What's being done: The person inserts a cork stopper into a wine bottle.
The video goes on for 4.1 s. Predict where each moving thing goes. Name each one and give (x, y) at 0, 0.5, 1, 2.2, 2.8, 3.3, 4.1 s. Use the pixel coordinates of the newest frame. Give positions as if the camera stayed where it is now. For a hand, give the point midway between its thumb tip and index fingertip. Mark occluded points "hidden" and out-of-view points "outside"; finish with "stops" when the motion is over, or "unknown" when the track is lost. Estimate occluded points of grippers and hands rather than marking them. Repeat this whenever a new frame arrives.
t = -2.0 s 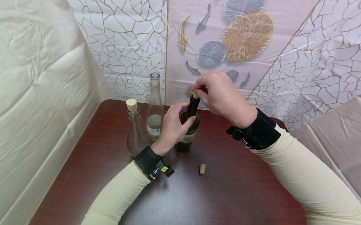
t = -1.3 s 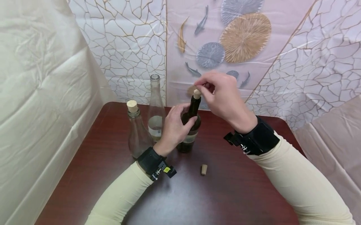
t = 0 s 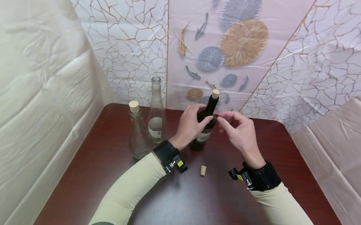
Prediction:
small tan cork stopper: (203, 170) (203, 170) (203, 170) (202, 170) (198, 162) (198, 160) (194, 156)
left hand: (212, 112) (197, 129) (188, 146) (188, 152) (198, 158) (201, 161) (197, 156)
right hand: (221, 118) (215, 135) (211, 152) (205, 165) (202, 156) (202, 155) (202, 152)

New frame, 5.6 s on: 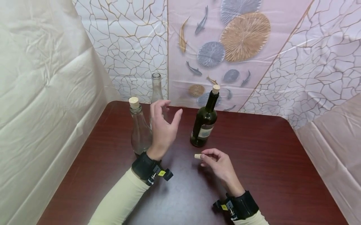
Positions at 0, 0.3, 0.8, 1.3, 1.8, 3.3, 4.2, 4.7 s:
slender clear glass bottle: (157, 108) (157, 108) (157, 103) (158, 105) (164, 108) (183, 123) stops
small tan cork stopper: (198, 156) (199, 157) (199, 158) (198, 159) (198, 160) (199, 160) (196, 152) (196, 139)
left hand: (179, 106) (168, 97) (161, 94) (162, 96) (169, 99) (189, 112) stops
right hand: (205, 154) (206, 155) (206, 156) (205, 157) (205, 157) (206, 157) (201, 148) (200, 136)

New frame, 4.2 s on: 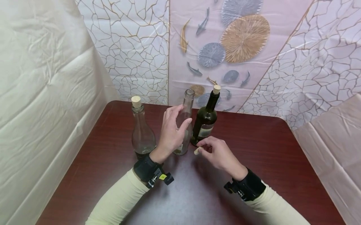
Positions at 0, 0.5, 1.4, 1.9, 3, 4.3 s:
small tan cork stopper: (197, 151) (196, 139) (201, 117) (201, 105) (193, 87) (191, 88)
right hand: (201, 148) (200, 135) (204, 112) (204, 100) (196, 80) (189, 88)

